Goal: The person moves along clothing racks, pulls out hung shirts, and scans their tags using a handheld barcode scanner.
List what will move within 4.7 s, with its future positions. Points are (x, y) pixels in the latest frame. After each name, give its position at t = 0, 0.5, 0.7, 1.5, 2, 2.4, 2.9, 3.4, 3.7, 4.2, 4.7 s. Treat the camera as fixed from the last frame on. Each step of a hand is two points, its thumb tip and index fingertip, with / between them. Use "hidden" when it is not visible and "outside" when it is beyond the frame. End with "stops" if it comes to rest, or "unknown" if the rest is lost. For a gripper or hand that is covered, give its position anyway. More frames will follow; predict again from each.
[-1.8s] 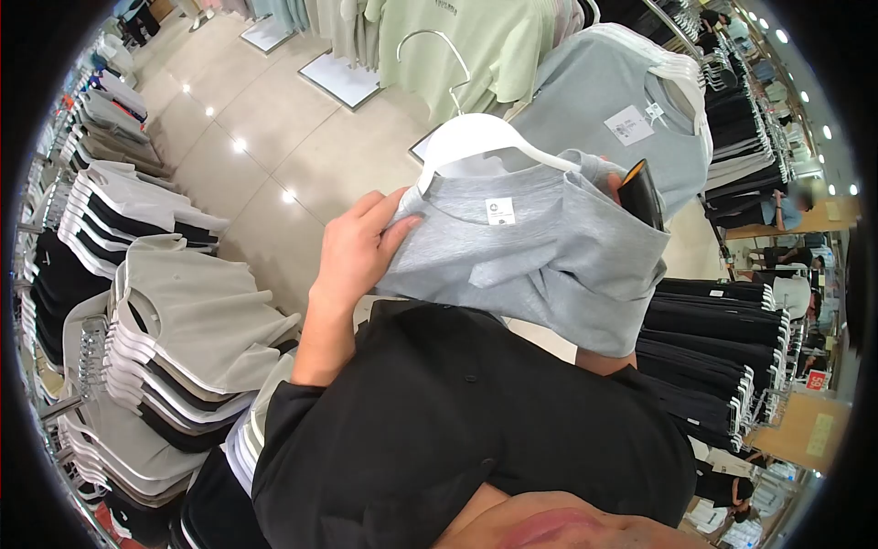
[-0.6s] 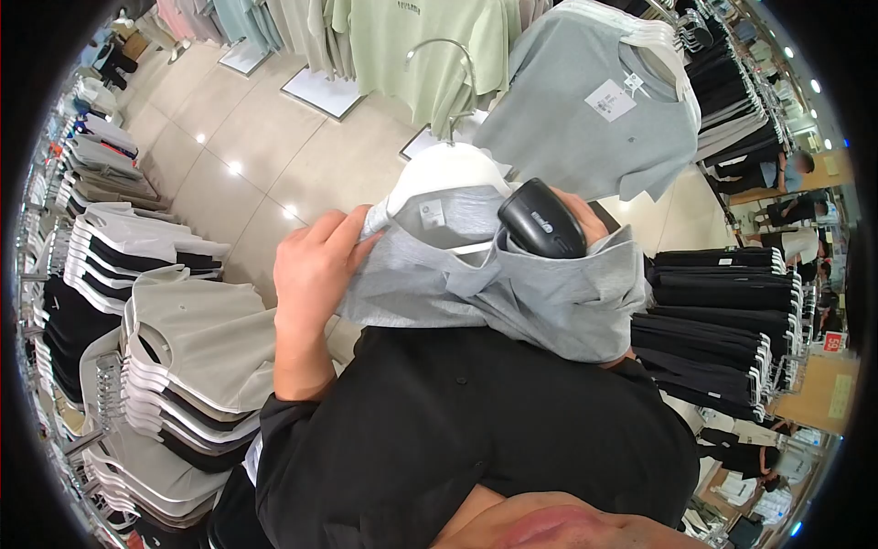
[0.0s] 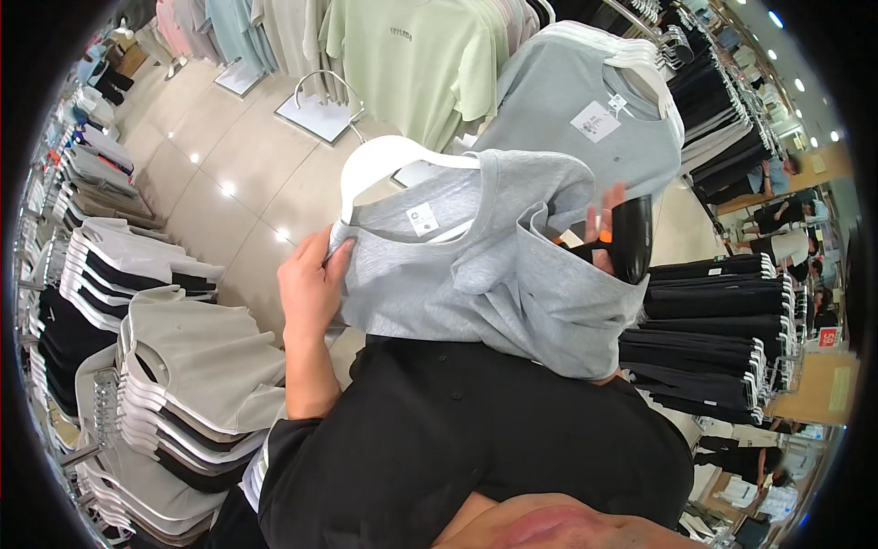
grey T-shirt on white hanger: (473, 274) (481, 293) (480, 298) (497, 298) (497, 305) (496, 305) (488, 315) (483, 319) (476, 322) (452, 337) (426, 342)
left hand: (349, 243)/(338, 226) (370, 259)/(360, 241) (372, 261)/(363, 242) (441, 279)/(446, 247) (454, 296)/(453, 282) (458, 275)/(449, 238) (442, 273)/(444, 246) (447, 275)/(444, 246) (440, 279)/(431, 256) (415, 296)/(399, 276) (377, 299)/(362, 282)

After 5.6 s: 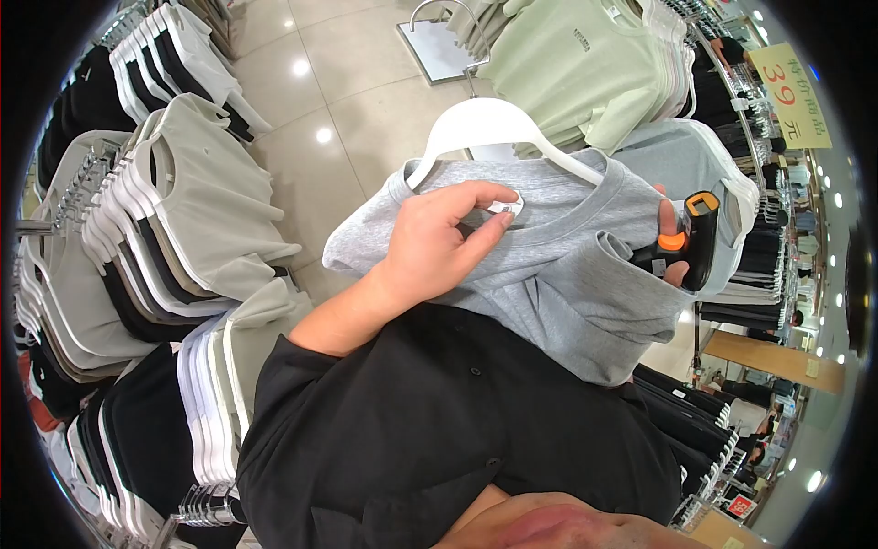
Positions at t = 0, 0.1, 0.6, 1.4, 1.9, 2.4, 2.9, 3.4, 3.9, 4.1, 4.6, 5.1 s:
grey T-shirt on white hanger: (532, 274) (536, 272) (602, 262) (683, 267) (684, 261) (674, 213) (655, 182) (673, 243) (688, 302) (681, 309) (655, 323) (674, 317)
black and orange barcode scanner: (696, 242) (695, 239) hidden hidden hidden hidden hidden hidden (730, 335) (728, 338) (724, 344) (720, 350)
left hand: (505, 217)/(508, 197) (508, 216)/(513, 195) (573, 214)/(582, 199) (671, 234)/(674, 226) (678, 225)/(677, 218) (664, 177)/(665, 170) (644, 154)/(646, 152) (666, 209)/(668, 204) (678, 265)/(681, 262) (678, 273)/(684, 267) (637, 248)/(636, 236) (660, 305)/(677, 286)

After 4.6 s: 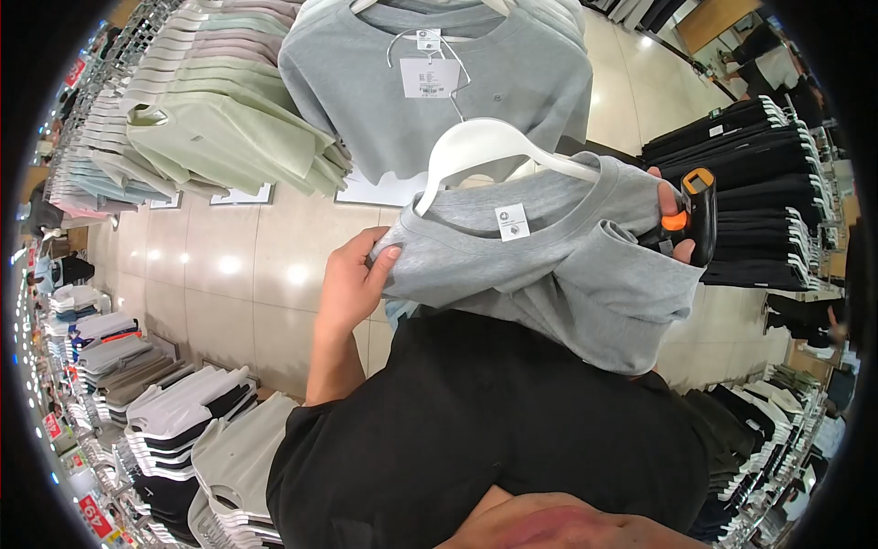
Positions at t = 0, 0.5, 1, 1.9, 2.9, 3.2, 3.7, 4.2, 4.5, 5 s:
grey T-shirt on white hanger: (538, 274) (530, 283) (520, 267) (389, 194) (399, 180) (388, 185) (397, 161) (396, 138) (398, 133) (372, 106)
black and orange barcode scanner: (675, 208) (679, 216) (677, 208) (676, 194) (600, 158) (587, 155) (573, 119) (571, 97) (564, 97) (587, 134)
left hand: (401, 260)/(392, 238) (498, 285)/(492, 230) (382, 251)/(375, 238) (210, 146)/(199, 130) unknown

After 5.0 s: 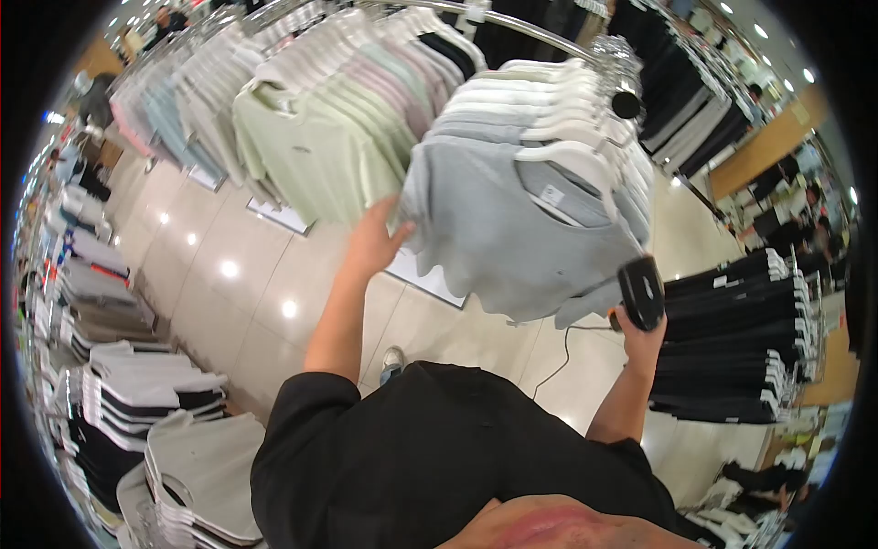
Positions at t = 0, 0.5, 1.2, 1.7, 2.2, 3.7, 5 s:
light green T-shirt on white hanger: (309, 158) (309, 158) (309, 158) (309, 158) (288, 142) (280, 198) (231, 168)
black and orange barcode scanner: (639, 294) (539, 282) (384, 237) (317, 143) (321, 119) (351, 149) (265, 176)
left hand: (408, 225)/(393, 196) (348, 327)/(341, 308) (292, 325)/(289, 306) (251, 240)/(250, 228) (238, 106)/(235, 88) (202, 164)/(199, 151) (152, 142)/(151, 139)
right hand: (617, 309)/(641, 271) (516, 300)/(519, 279) (366, 268)/(368, 250) (306, 169)/(307, 134) (309, 139)/(316, 110) (333, 181)/(360, 124) (247, 208)/(275, 155)

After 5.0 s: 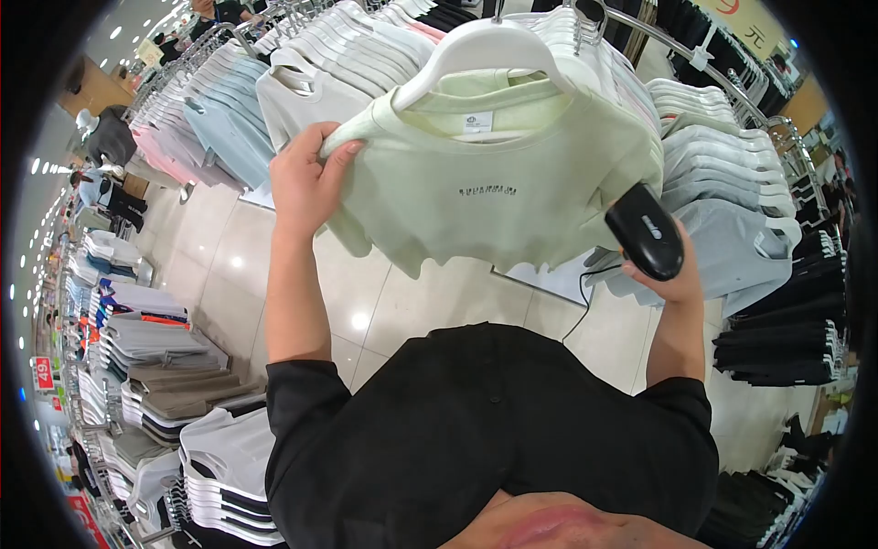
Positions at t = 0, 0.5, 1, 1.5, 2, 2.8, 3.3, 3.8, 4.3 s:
light green T-shirt on white hanger: (487, 195) (489, 169) (491, 192) (430, 275) (462, 333) (492, 337) (506, 342) (511, 340) (519, 338)
black and orange barcode scanner: (645, 233) (453, 293) (406, 290) (578, 251) (566, 296) (564, 275) (576, 283) (580, 287) (590, 274)
left hand: (360, 140)/(343, 134) (328, 98)/(304, 98) (201, 177)/(208, 172) (252, 317)/(254, 306) (323, 330)/(318, 329) (368, 349)/(363, 342) (423, 333)/(440, 314) (431, 319)/(430, 297) (426, 314)/(435, 298)
right hand: (621, 270)/(637, 204) (459, 325)/(455, 292) (401, 299)/(408, 272) (547, 311)/(536, 261) (551, 310)/(542, 254) (555, 288)/(552, 252) (567, 295)/(560, 256) (566, 305)/(563, 255) (583, 286)/(560, 244)

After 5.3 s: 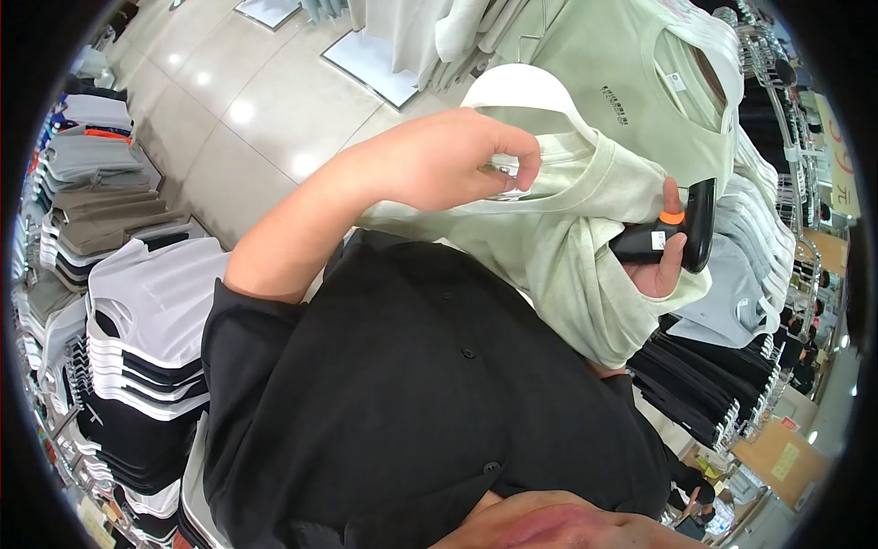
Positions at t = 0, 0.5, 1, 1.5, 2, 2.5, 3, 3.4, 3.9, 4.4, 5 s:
left hand: (503, 186)/(522, 177) (498, 210)/(512, 181) (496, 203)/(513, 184) (490, 202)/(514, 187) (483, 204)/(506, 191) (479, 205)/(507, 193) (484, 209)/(506, 196) (487, 209)/(510, 195) (500, 193)/(525, 171) (498, 179)/(519, 141) (381, 189)/(372, 177)

